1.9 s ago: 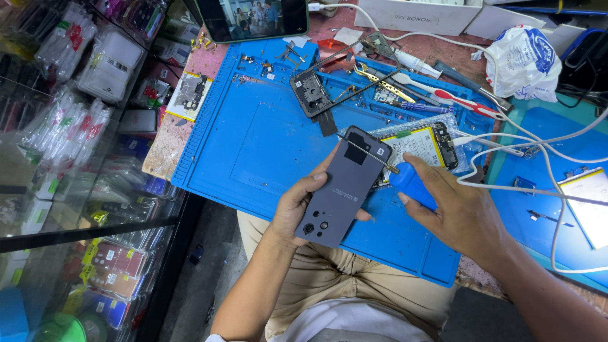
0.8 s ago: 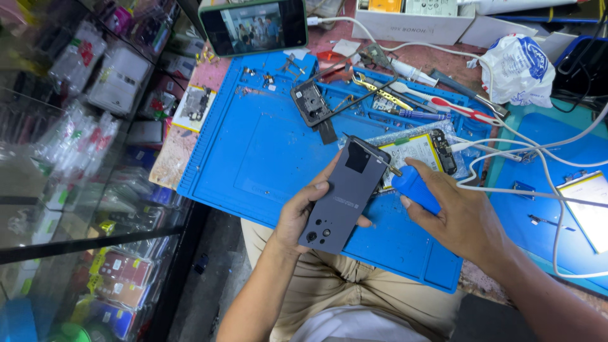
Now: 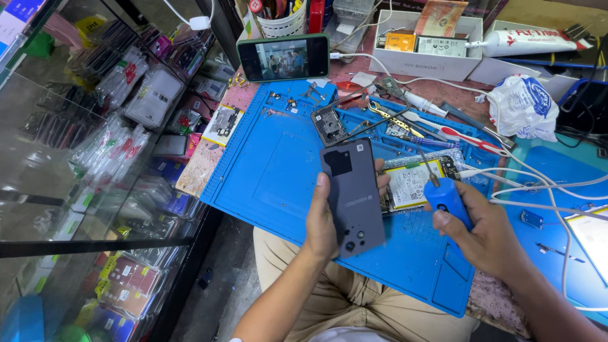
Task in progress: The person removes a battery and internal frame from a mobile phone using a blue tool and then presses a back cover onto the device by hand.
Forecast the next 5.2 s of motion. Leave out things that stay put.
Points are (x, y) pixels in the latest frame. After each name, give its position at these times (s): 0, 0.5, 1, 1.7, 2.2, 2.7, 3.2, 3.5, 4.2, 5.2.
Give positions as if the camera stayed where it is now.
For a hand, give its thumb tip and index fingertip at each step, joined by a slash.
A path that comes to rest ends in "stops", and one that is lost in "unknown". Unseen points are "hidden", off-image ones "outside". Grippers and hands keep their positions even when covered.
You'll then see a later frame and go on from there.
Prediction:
dark gray phone back cover: (353, 198) (372, 190) (374, 193) (380, 197) (378, 197) (376, 195) stops
blue rotary tool with metal rod: (447, 202) (431, 212) (415, 217) (410, 221) (408, 219) (406, 217) (407, 216) (407, 216) (408, 213) (410, 212)
left hand: (316, 173)/(368, 160) (349, 177)/(340, 155) (337, 187)/(341, 164) (348, 194)/(363, 182) (346, 194)/(360, 177) (345, 193)/(358, 175) (346, 194)/(355, 174) (344, 194)/(354, 174) (343, 193)/(352, 173) (341, 195)/(349, 174)
right hand: (435, 216)/(434, 191) (421, 227)/(424, 189) (408, 232)/(411, 187) (404, 238)/(403, 198) (401, 236)/(401, 194) (401, 234)/(400, 193) (401, 233)/(402, 192) (401, 233)/(403, 192) (401, 231)/(405, 189) (403, 229)/(408, 188)

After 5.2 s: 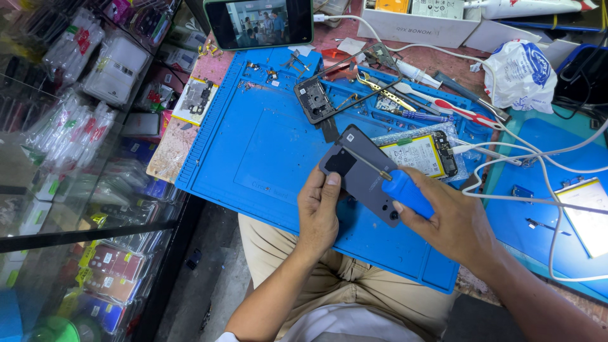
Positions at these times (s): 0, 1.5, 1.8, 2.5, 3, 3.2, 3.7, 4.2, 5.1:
dark gray phone back cover: (366, 175) (367, 176) (369, 177) (368, 176) (366, 185) (368, 181) (372, 187) stops
blue rotary tool with metal rod: (407, 192) (410, 191) (411, 189) (413, 187) (420, 184) (419, 192) (395, 220) (380, 231) (379, 233)
left hand: (333, 176)/(341, 153) (337, 179)/(342, 154) (339, 180)/(343, 155) (338, 180)/(340, 155) (334, 169)/(336, 148) (337, 173)/(322, 142) (331, 179)/(336, 176) (310, 184)/(315, 184) (302, 186)/(311, 188)
right hand: (398, 210)/(404, 167) (399, 206)/(408, 166) (400, 204)/(409, 166) (399, 201)/(411, 162) (408, 201)/(420, 160) (406, 207)/(418, 163) (390, 236)/(377, 209) (378, 247)/(366, 213) (380, 248)/(370, 215)

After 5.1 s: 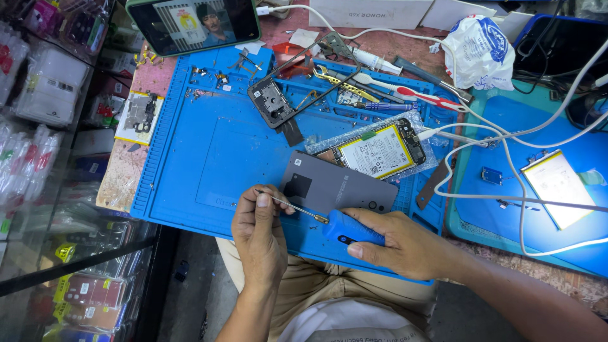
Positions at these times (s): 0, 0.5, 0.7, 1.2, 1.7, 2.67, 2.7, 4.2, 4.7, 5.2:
dark gray phone back cover: (339, 188) (339, 188) (339, 188) (339, 188) (339, 188) (326, 188) (325, 189) (334, 152) (341, 152) (339, 148)
blue rotary tool with metal rod: (351, 232) (352, 229) (352, 229) (356, 238) (360, 233) (388, 198) (384, 201) (366, 211) (367, 204) (371, 198)
left hand: (264, 195)/(274, 196) (263, 194)/(273, 194) (260, 193)/(271, 192) (190, 192)/(207, 193) (126, 272)/(118, 276) (270, 167)/(281, 158) (269, 169)/(281, 161) (290, 180)/(295, 157) (294, 184)/(302, 157) (293, 186)/(296, 158)
right hand: (352, 249)/(341, 213) (352, 248)/(339, 212) (351, 248)/(340, 213) (354, 256)/(340, 223) (358, 251)/(342, 217) (381, 216)/(387, 170) (380, 214)/(385, 169) (364, 228)/(357, 183) (362, 222)/(357, 175) (365, 217)/(363, 169)

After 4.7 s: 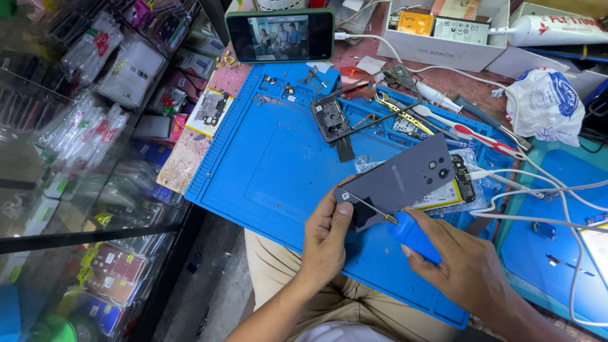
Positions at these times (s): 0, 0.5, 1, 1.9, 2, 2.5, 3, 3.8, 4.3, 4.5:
dark gray phone back cover: (395, 181) (393, 178) (388, 177) (385, 177) (386, 178) (385, 176) (381, 174) (389, 177) (380, 175) (380, 174)
left hand: (346, 204)/(356, 180) (344, 206)/(349, 180) (341, 207)/(345, 179) (342, 209)/(344, 182) (341, 208)/(345, 182) (334, 205)/(341, 182) (333, 205)/(339, 182) (346, 210)/(338, 177) (342, 204)/(340, 190) (341, 204)/(340, 190)

